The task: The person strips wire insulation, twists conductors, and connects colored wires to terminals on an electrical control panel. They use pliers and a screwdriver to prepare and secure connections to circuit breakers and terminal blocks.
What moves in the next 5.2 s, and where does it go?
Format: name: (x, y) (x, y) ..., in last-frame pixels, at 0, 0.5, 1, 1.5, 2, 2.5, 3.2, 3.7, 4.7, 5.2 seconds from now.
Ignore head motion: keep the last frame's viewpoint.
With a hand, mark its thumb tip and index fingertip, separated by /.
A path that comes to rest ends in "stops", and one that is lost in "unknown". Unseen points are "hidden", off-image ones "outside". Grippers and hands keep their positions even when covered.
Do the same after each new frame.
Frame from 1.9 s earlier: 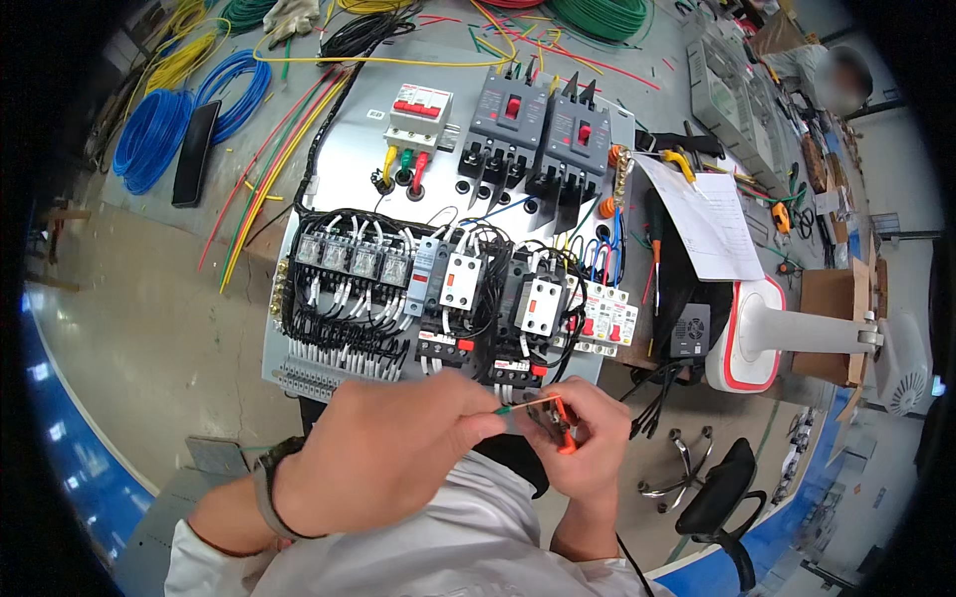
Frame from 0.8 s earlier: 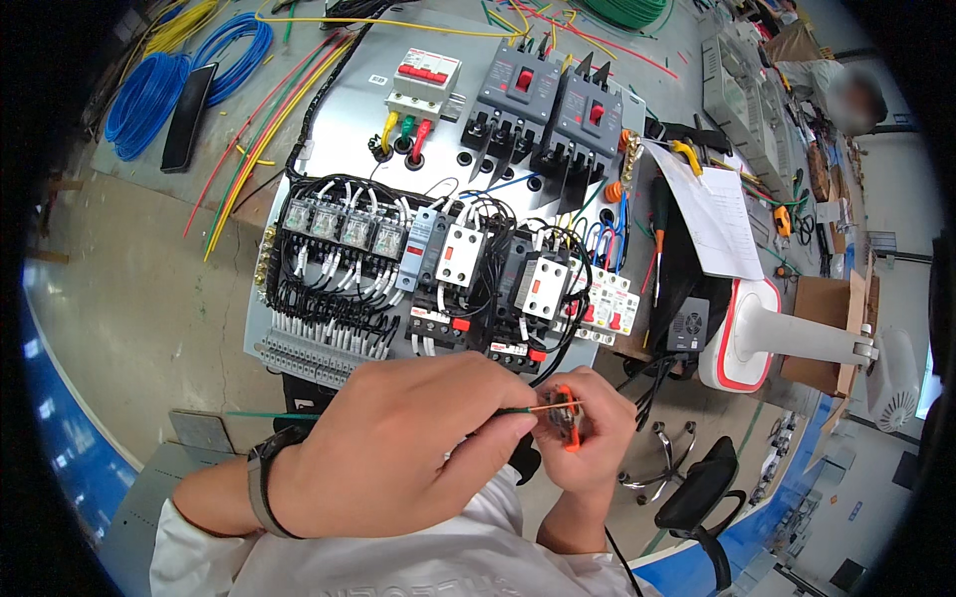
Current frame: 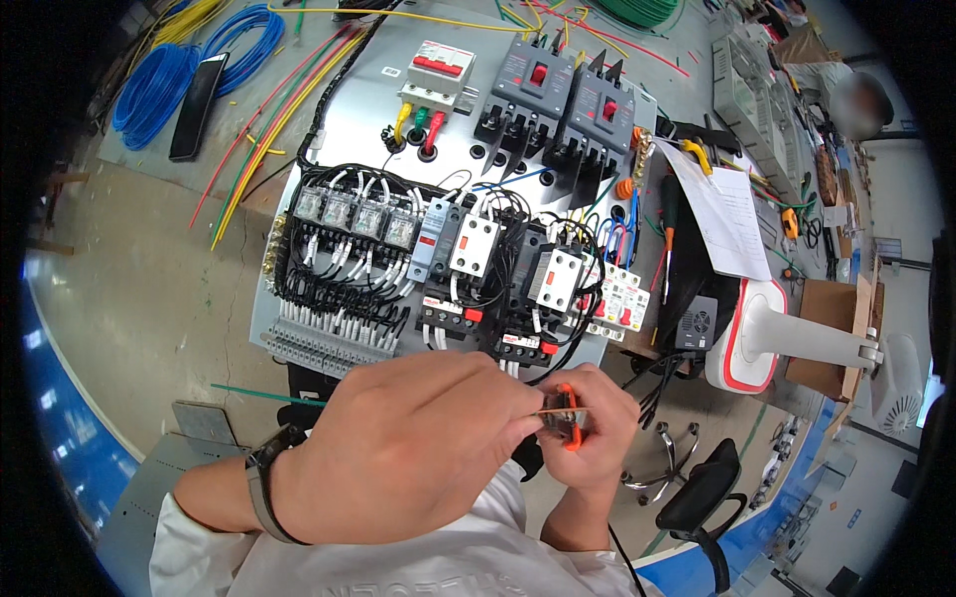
orange-handled wire stripper pliers: (563, 416) (531, 455) (511, 486) (511, 458) (504, 466) (548, 441) (530, 446) (533, 442) (533, 443) (528, 450)
green wire with stripped end: (396, 407) (348, 358) (357, 389) (351, 411) (352, 412) (397, 473) (387, 460) (384, 456) (389, 451) (384, 447)
left hand: (521, 429)/(530, 407) (484, 481)/(501, 409) (450, 520)/(457, 485) (461, 518)/(480, 486) (462, 518)/(477, 486) (512, 512)/(521, 470) (507, 506)/(510, 476) (503, 496)/(506, 471) (494, 491)/(510, 467) (499, 490)/(502, 473)
right hand: (532, 407)/(547, 389) (499, 457)/(502, 438) (488, 490)/(486, 466) (478, 482)/(481, 452) (470, 486)/(476, 463) (506, 399)/(530, 410) (492, 428)/(510, 428) (502, 429)/(509, 425) (495, 415)/(512, 415) (492, 441)/(498, 431)

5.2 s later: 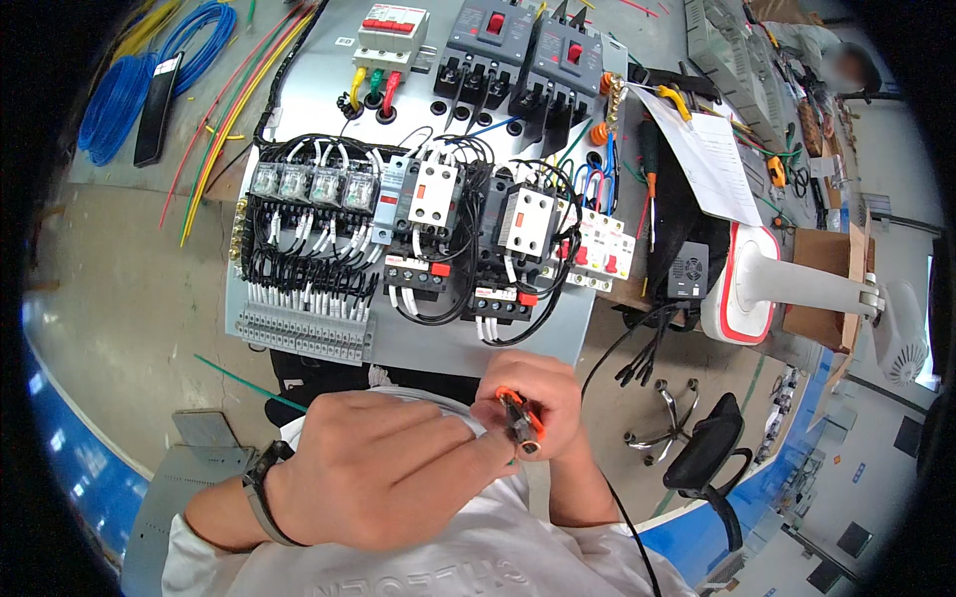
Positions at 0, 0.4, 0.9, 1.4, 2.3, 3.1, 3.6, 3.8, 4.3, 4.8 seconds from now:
orange-handled wire stripper pliers: (520, 416) (536, 407) (520, 419) (518, 416) (524, 410) (544, 408) (531, 414) (530, 420) (528, 418) (514, 413)
green wire with stripped end: (358, 425) (376, 431) (360, 420) (362, 425) (375, 437) (386, 453) (368, 431) stops
left hand: (488, 463)/(487, 444) (503, 459)/(502, 439) (491, 461)/(491, 442) (484, 457)/(483, 438) (485, 441)/(493, 418) (490, 455)/(506, 425) (485, 452)/(495, 423) (487, 459)/(492, 425) (480, 456)/(491, 421) (472, 444)/(485, 406)
right hand: (480, 410)/(486, 398) (496, 358)/(514, 365) (477, 407)/(491, 399) (478, 401)/(492, 393) (487, 402)/(499, 378) (502, 362)/(528, 368) (487, 442)/(504, 391) (485, 450)/(499, 398) (484, 440)/(499, 402) (475, 392)/(491, 389)

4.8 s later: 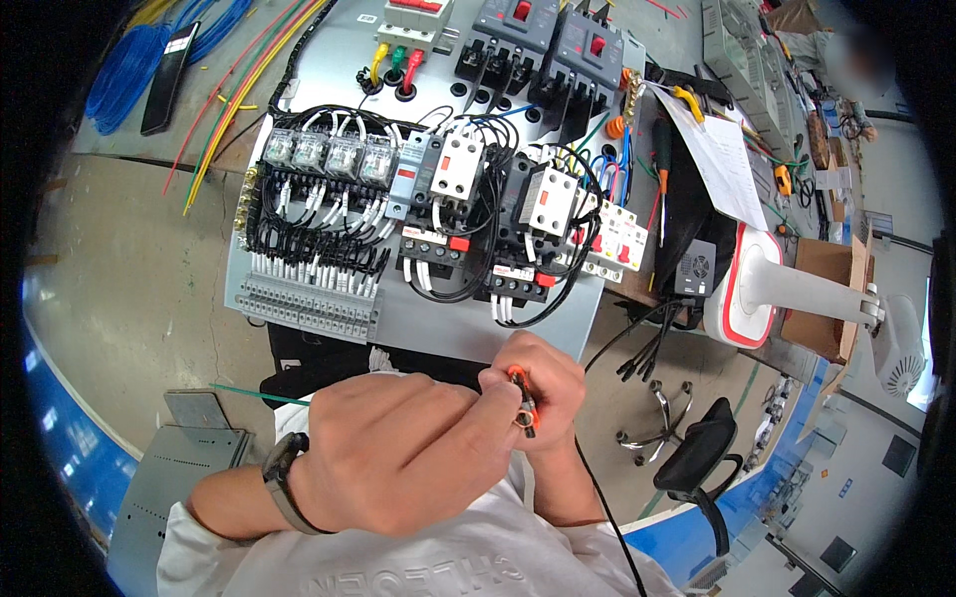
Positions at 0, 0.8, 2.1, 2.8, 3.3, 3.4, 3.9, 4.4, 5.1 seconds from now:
orange-handled wire stripper pliers: (521, 400) (527, 401) (530, 404) (580, 396) (567, 396) (562, 400) (606, 382) (734, 291) (757, 262)
green wire with stripped end: (370, 410) (365, 404) (369, 430) (343, 419) (319, 422) (315, 426) (321, 446) (193, 195) (211, 97)
left hand: (483, 427)/(500, 387) (487, 448)/(487, 422) (485, 449)/(488, 420) (471, 415)/(471, 390) (459, 419)/(458, 400) (458, 426)/(458, 410) (408, 452)/(405, 431) (183, 260)/(195, 251) (185, 161)/(191, 160)
right hand: (482, 376)/(499, 374) (485, 403)/(499, 372) (491, 396)/(499, 381) (515, 397)/(518, 381) (496, 391)/(500, 389) (492, 399)/(495, 398) (523, 394)/(530, 395) (780, 303)/(717, 251) (792, 267)/(764, 226)

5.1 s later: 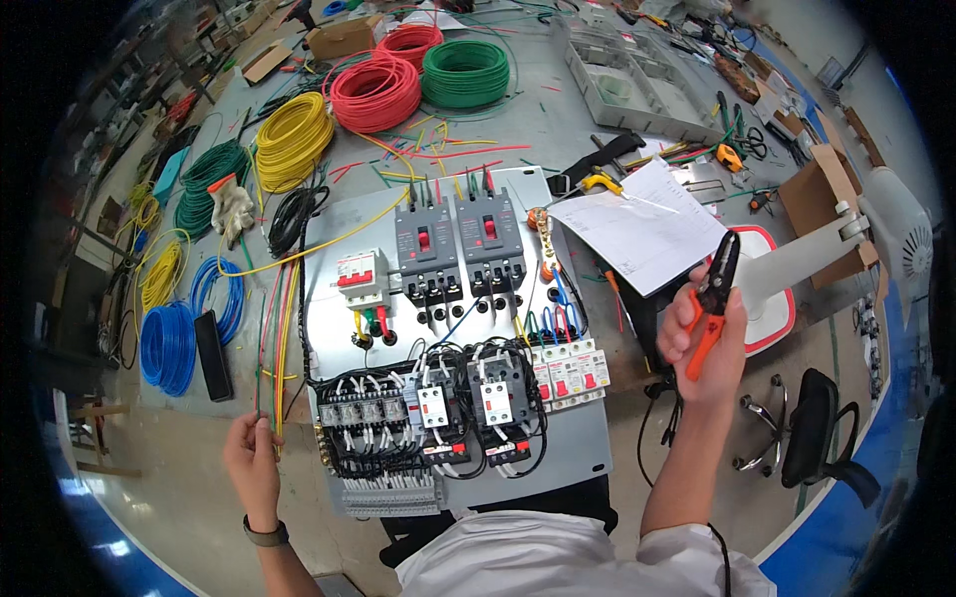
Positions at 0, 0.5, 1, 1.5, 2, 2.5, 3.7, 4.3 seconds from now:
orange-handled wire stripper pliers: (710, 300) (610, 156) (577, 161) stops
green wire with stripped end: (258, 373) (264, 347) (273, 316) hidden hidden hidden hidden hidden
short blue wire piece: (460, 319) (460, 319) (460, 319) (462, 314) (464, 309) (465, 305) (432, 252) (249, 344)
left hand: (262, 422)/(266, 418) (270, 398)/(270, 400) (274, 353)/(271, 352) (457, 321)/(444, 312) (445, 321)/(443, 318) (449, 321)/(435, 310) (444, 282)/(427, 284) (258, 363)/(253, 373)
right hand: (738, 285)/(694, 271) (607, 157)/(621, 147) (591, 314)/(588, 299) (547, 284)/(537, 286) (535, 292)/(527, 291) (533, 290)/(526, 289) (540, 300)/(548, 297) (561, 258)/(562, 252)

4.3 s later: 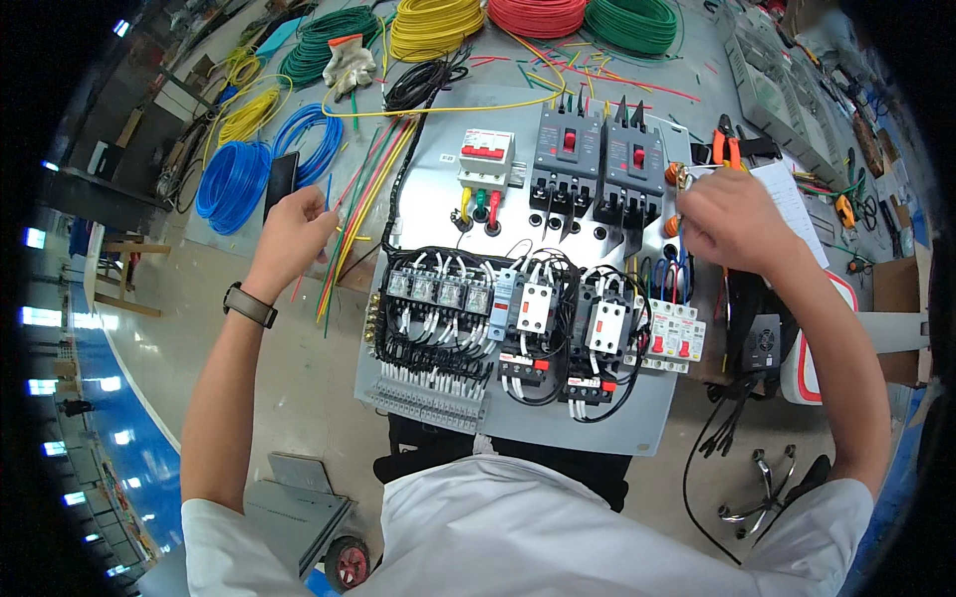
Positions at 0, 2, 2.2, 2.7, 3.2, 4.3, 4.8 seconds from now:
electrical control panel: (530, 261) (539, 261) (525, 258) (525, 288) (525, 317) (536, 310) (529, 310)
short blue wire piece: (329, 191) (346, 157) stops
left hand: (331, 214)/(321, 224) (373, 350)/(390, 353) (364, 340)/(386, 351) (358, 380)/(377, 388) (350, 402)/(360, 424) (361, 204)/(342, 196) (359, 203)/(350, 195)
right hand: (694, 217)/(700, 210) (684, 385)/(662, 389) (673, 375)/(659, 392) (657, 413)/(648, 415) (636, 450)/(631, 445) (647, 443)/(643, 434) (644, 440)/(641, 427)

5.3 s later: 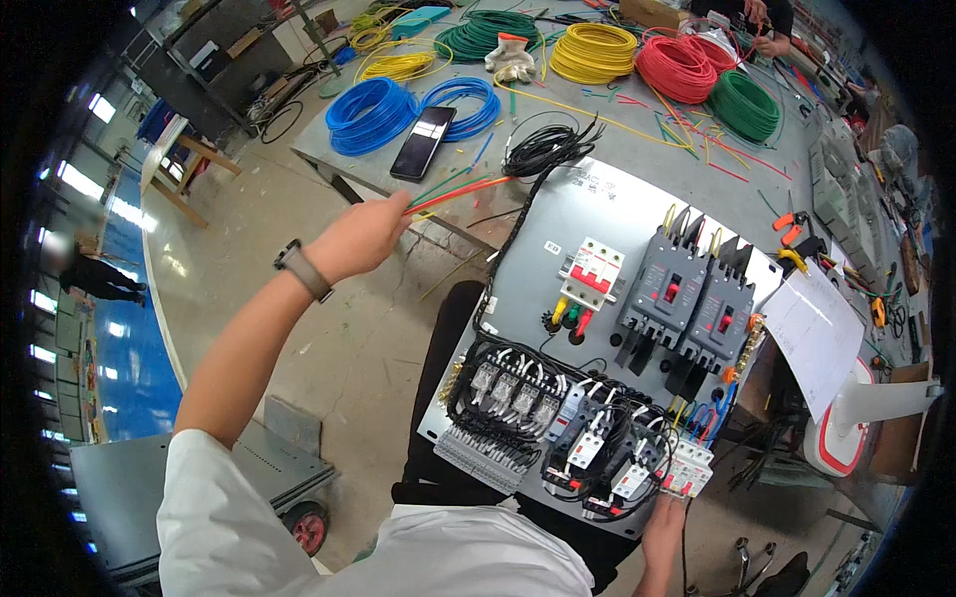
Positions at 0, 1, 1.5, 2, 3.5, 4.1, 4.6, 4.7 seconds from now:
electrical control panel: (600, 348) (615, 346) (617, 337) (591, 389) stops
bundle of red, yellow and green wires: (423, 203) (400, 177) (418, 185) (473, 399) (473, 529) (506, 478) (501, 350) (515, 340)
left hand: (408, 222)/(396, 213) (419, 178)/(418, 190) (438, 184)/(432, 197) (431, 430)/(419, 457) (442, 524)/(443, 507) (465, 494)/(470, 489) (505, 350)/(516, 349) (518, 336)/(528, 334)
right hand: (666, 494)/(660, 497) (669, 492)/(667, 487) (661, 488)/(664, 491) (754, 512)/(752, 487) (577, 579)/(577, 571) (660, 522)/(657, 503) (625, 477)/(626, 469) (624, 474)/(624, 466)

